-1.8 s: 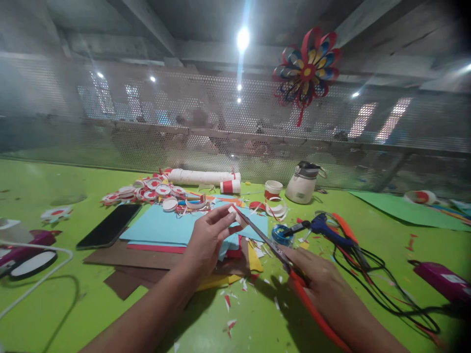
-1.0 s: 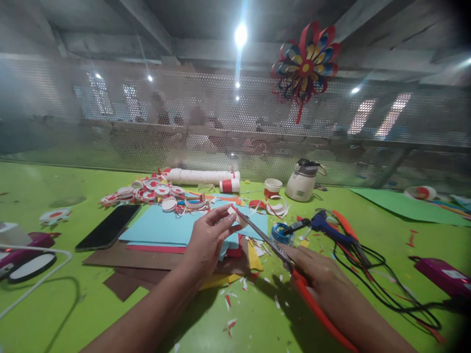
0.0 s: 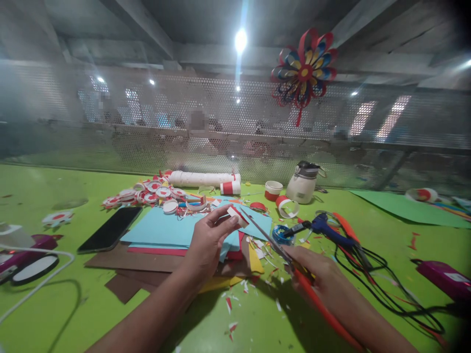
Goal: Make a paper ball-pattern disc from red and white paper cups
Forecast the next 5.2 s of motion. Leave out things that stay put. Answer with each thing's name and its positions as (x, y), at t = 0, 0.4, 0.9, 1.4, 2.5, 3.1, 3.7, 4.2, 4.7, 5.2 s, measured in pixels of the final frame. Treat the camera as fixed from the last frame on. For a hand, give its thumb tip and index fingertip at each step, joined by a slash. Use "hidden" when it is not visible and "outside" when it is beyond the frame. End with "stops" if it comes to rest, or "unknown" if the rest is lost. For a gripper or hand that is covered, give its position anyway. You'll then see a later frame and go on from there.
orange and yellow handled scissors: (292, 266) (293, 268) (297, 254) (287, 254) (277, 262) (280, 267) (288, 256) (300, 249) (308, 244) (308, 250)
round white paper cup base: (236, 216) (237, 217) (234, 211) (243, 215) (228, 219) (257, 255) (269, 291) (273, 300) (273, 294) (269, 289)
left hand: (238, 217)/(234, 205) (240, 218)/(237, 206) (239, 220)/(230, 200) (246, 228)/(225, 192) (225, 209)/(232, 210) (271, 265)/(262, 246) (287, 319)/(271, 295) (290, 329)/(270, 300) (288, 318)/(267, 290) (282, 333)/(271, 284)
right hand: (289, 271)/(270, 250) (290, 276)/(272, 250) (293, 262)/(279, 242) (287, 266)/(272, 249) (273, 265)/(273, 251) (275, 265)/(271, 250) (278, 257)/(275, 241) unknown

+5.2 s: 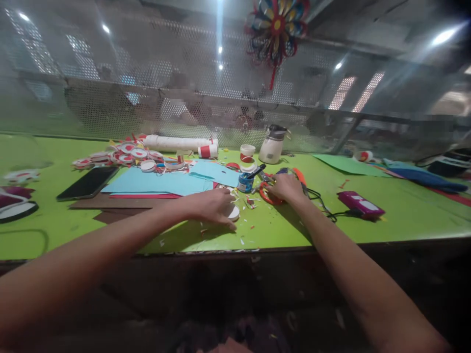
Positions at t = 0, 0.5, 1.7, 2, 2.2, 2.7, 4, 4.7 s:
round white paper cup base: (233, 213) (231, 212) (230, 203) stops
light blue paper sheets: (156, 183) (156, 183) (156, 183) (156, 183) (150, 181) (144, 179) (145, 178) (153, 176)
red paper sheet: (149, 196) (149, 196) (149, 196) (149, 196) (141, 193) (201, 176) (205, 181) (145, 191)
left hand: (237, 231)/(234, 210) (227, 225)/(236, 204) (208, 201)/(216, 192) (206, 196)/(218, 187) (202, 186)/(210, 185) (196, 172)/(197, 177) (203, 182)/(204, 179) (207, 211)/(220, 200)
right hand: (267, 187)/(274, 184) (288, 169)/(283, 175) (233, 188)/(230, 192) (232, 189)/(229, 195) (233, 188)/(230, 195) (230, 193)/(229, 201) (226, 214)/(221, 202) (230, 203)/(229, 202)

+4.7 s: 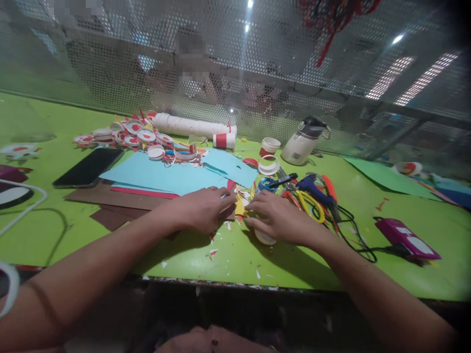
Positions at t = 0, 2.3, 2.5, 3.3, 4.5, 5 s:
light blue paper sheets: (158, 175) hidden hidden (122, 164) stops
brown paper sheet: (132, 200) (132, 200) (132, 200) (173, 180) (186, 166) (193, 177)
yellow paper sheet: (240, 204) (240, 204) (240, 204) (240, 204) (196, 177) (183, 209)
right hand: (247, 219)/(246, 215) (236, 212)/(235, 210) (230, 218)/(233, 215) (231, 175)/(231, 182) (226, 172)/(220, 176) (212, 223)/(208, 220)

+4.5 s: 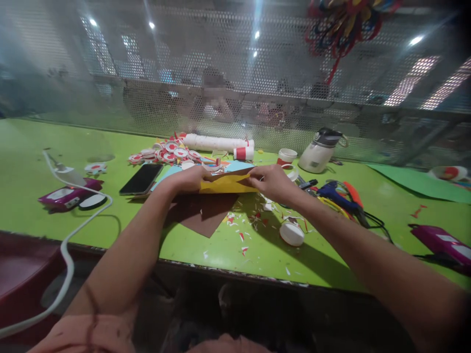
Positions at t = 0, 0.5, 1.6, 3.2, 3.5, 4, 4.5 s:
light blue paper sheets: (171, 174) (172, 174) (170, 170) (196, 183) stops
brown paper sheet: (217, 176) (223, 184) (228, 181) (177, 204) stops
yellow paper sheet: (227, 183) (218, 210) (226, 194) (201, 216) stops
left hand: (211, 188)/(212, 191) (216, 190)/(210, 194) (206, 187)/(216, 182) (266, 214)/(271, 208) (271, 229)/(277, 226) (276, 223)/(277, 222) (276, 225)/(276, 217)
right hand: (253, 179)/(247, 183) (243, 222)/(239, 220) (244, 191)/(244, 200) (306, 198)/(310, 209) (301, 207)/(301, 216) (308, 216)/(313, 223) (311, 215)/(309, 217)

